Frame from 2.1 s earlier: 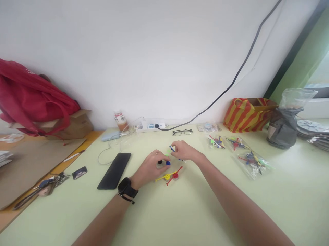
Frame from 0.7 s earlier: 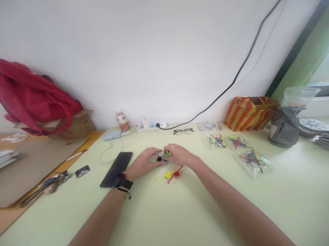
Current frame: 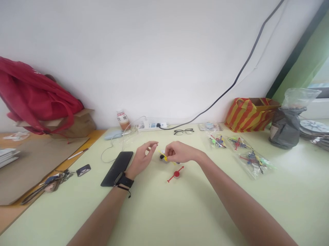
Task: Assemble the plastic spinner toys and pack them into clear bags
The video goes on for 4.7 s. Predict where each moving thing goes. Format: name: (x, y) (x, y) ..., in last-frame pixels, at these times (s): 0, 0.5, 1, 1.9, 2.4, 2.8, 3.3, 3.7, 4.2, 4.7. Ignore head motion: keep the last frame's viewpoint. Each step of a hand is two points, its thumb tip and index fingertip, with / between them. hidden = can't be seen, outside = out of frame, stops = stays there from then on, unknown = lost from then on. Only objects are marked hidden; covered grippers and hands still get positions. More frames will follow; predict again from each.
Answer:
red spinner base: (177, 174) (177, 174) (173, 167) (167, 154) (170, 168) (167, 165) (167, 163) stops
red spinner arrow: (176, 174) (176, 174) (172, 178) (167, 149) (183, 152) (178, 161) (174, 160) stops
yellow spinner arrow: (165, 156) (169, 143) (172, 149) (178, 159) (178, 159) (175, 161) (173, 160) (172, 158) (172, 158) hidden
small clear plastic bag: (217, 142) (217, 142) (217, 142) (217, 142) (217, 142) (217, 142) (217, 142) (214, 145) (206, 151) (199, 146)
left hand: (157, 147)/(159, 145) (166, 157)/(165, 157) (162, 164)/(162, 161) (168, 156)/(169, 157) (171, 171)/(173, 170) (168, 162)/(171, 152) (168, 164)/(169, 151) (167, 164)/(165, 149) (165, 152)/(165, 144) (197, 143)/(194, 133)
right hand: (170, 161)/(169, 160) (169, 149)/(169, 147) (176, 176)/(173, 171) (169, 155)/(168, 153) (180, 153)/(181, 151) (174, 157)/(173, 154) (173, 154)/(173, 151) (208, 143)/(208, 141) (209, 147)/(212, 147) (195, 140)/(195, 134)

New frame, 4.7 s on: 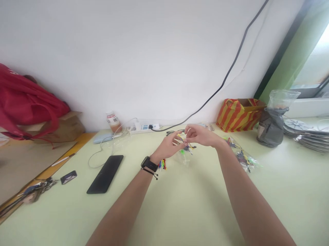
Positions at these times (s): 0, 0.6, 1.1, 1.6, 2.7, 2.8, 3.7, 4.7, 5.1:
small clear plastic bag: (186, 149) (182, 141) (198, 126) (203, 127) stops
green spinner base: (182, 152) (183, 150) (180, 164) (180, 164) (169, 141) (169, 140) (171, 157) stops
green spinner arrow: hidden hidden (182, 166) (182, 166) (168, 141) (170, 136) (181, 157) stops
white spinner base: hidden hidden hidden hidden (192, 168) (192, 168) (191, 169) (174, 141) (176, 154)
white spinner arrow: hidden hidden hidden hidden (194, 170) (194, 170) hidden (174, 138) (185, 147)
left hand: (187, 145)/(184, 135) (180, 137)/(179, 136) (179, 142)/(180, 142) (180, 161)/(182, 154) (172, 137)/(169, 132) (172, 140)/(170, 137) (175, 160)/(173, 158) (179, 146)/(179, 146) (179, 157)/(180, 155)
right hand: (185, 142)/(186, 136) (183, 135)/(186, 137) (201, 120)/(200, 117) (210, 127)/(210, 125) (170, 146)/(170, 145) (169, 144)/(171, 143) (191, 169)/(194, 164) (176, 143)/(177, 143) (188, 153)/(184, 151)

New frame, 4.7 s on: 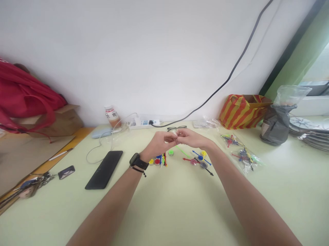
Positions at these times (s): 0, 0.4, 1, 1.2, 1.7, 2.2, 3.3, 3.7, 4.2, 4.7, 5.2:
white spinner base: (175, 137) (178, 151) stops
white spinner arrow: (176, 134) (186, 144) hidden hidden hidden hidden hidden hidden hidden hidden hidden
red spinner base: (193, 161) (193, 161) (185, 156) (181, 143) (173, 136) (173, 149) (171, 154) stops
red spinner arrow: (192, 161) (192, 161) (185, 156) (182, 143) (175, 136) (178, 144) (185, 157) stops
black spinner base: (204, 165) (204, 165) (204, 165) (204, 165) (204, 165) (204, 165) (199, 175) (187, 156) (174, 134) (176, 139) (177, 144)
black spinner arrow: (207, 169) (207, 169) (207, 169) (207, 169) (207, 169) (207, 169) (198, 175) (188, 157) (175, 135) (177, 139) (180, 144)
left hand: (181, 143)/(180, 143) (180, 153)/(181, 152) (171, 151)/(174, 145) (173, 146)/(173, 142) (176, 139)/(176, 137) (178, 152)/(173, 151) (174, 157)/(172, 151) (178, 145)/(174, 144) (175, 136)/(176, 135) (176, 141)/(180, 140) (179, 149)/(176, 149)
right hand: (178, 139)/(178, 140) (189, 149)/(185, 148) (185, 158)/(186, 156) (176, 146)/(180, 143) (175, 138)/(172, 134) (181, 148)/(177, 145) (201, 179)/(195, 168) (187, 155)/(182, 152) (175, 133)/(175, 135) (179, 142)/(177, 140) (179, 147)/(182, 148)

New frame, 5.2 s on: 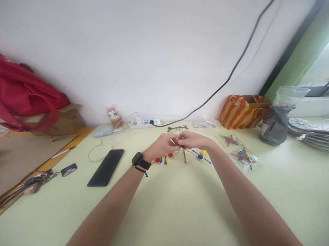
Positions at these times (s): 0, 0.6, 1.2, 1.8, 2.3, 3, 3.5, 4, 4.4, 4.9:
black spinner base: (177, 142) (180, 157) (177, 155) stops
black spinner arrow: (180, 142) (188, 152) (187, 155) stops
blue spinner base: (200, 157) (200, 157) (202, 155) (200, 149) (177, 141) (171, 162) stops
blue spinner arrow: (202, 156) (202, 156) (203, 155) (201, 149) (178, 139) (191, 156) stops
yellow spinner base: (204, 152) (204, 152) (204, 152) (204, 152) (204, 152) (206, 152) (183, 136) (179, 141) (180, 163) (177, 161)
yellow spinner arrow: (205, 154) (205, 154) (205, 154) (205, 154) (205, 154) (208, 154) (183, 135) (179, 133) (195, 152) (197, 156)
left hand: (179, 148)/(177, 148) (181, 161)/(184, 163) (178, 155)/(180, 150) (175, 151)/(174, 144) (179, 144)/(178, 143) (172, 168)/(172, 164) (184, 143)/(183, 139) (183, 146)/(178, 145) (181, 169)/(182, 166) (169, 164)/(173, 153)
right hand: (179, 146)/(182, 147) (190, 149)/(190, 148) (202, 159)/(202, 153) (200, 151)/(200, 149) (178, 143)/(178, 141) (203, 153)/(203, 148) (186, 139)/(185, 138) (182, 137)/(183, 137) (194, 151)/(197, 152) (180, 160)/(180, 154)

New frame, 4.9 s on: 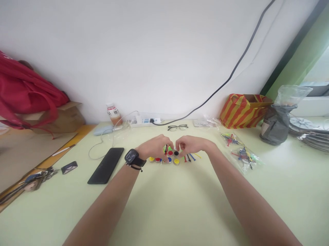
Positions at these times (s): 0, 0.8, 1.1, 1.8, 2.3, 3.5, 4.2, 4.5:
blue spinner arrow: (193, 157) (193, 157) (191, 155) (183, 155) (183, 155) hidden hidden hidden
yellow spinner arrow: (197, 155) (196, 152) (193, 155) (185, 156) (185, 156) hidden hidden hidden
left hand: (169, 163)/(174, 152) (169, 154)/(173, 150) (171, 154)/(171, 150) (168, 144)/(169, 143) (164, 144)/(168, 144) (189, 151)/(190, 145) (187, 159)/(185, 148) (189, 156)/(187, 144)
right hand: (180, 158)/(180, 153) (189, 149)/(190, 145) (189, 153)/(188, 149) (181, 154)/(181, 149) (179, 145)/(178, 141) (191, 149)/(188, 146) (228, 132)/(228, 129) (223, 139)/(227, 137)

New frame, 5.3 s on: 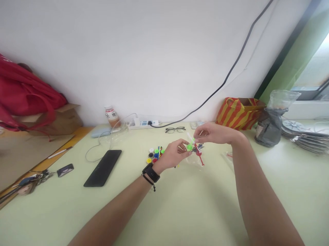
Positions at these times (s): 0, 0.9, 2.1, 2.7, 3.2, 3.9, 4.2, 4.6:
small clear plastic bag: (193, 150) (211, 130) (216, 131) stops
green spinner base: (190, 148) (191, 153) (182, 141) (179, 154) stops
green spinner arrow: (190, 147) (191, 153) hidden (191, 161) stops
white spinner toy: hidden hidden (203, 159) (203, 159) (201, 157) (197, 153) (190, 138) (187, 137)
red spinner toy: (198, 154) (212, 167) stops
blue spinner toy: (199, 146) (213, 159) stops
left hand: (194, 153)/(191, 146) (192, 155)/(192, 153) (185, 149)/(182, 147) (181, 155)/(179, 151) (164, 151)/(167, 148) (171, 149)/(171, 146) (189, 147)/(189, 142) (190, 139)/(189, 138)
right hand: (196, 142)/(196, 141) (218, 129)/(220, 129) (185, 147)/(185, 145) (188, 150)/(188, 147) (201, 158)/(208, 158) (197, 156)/(199, 153) (184, 142)/(190, 140) (188, 138)/(189, 137)

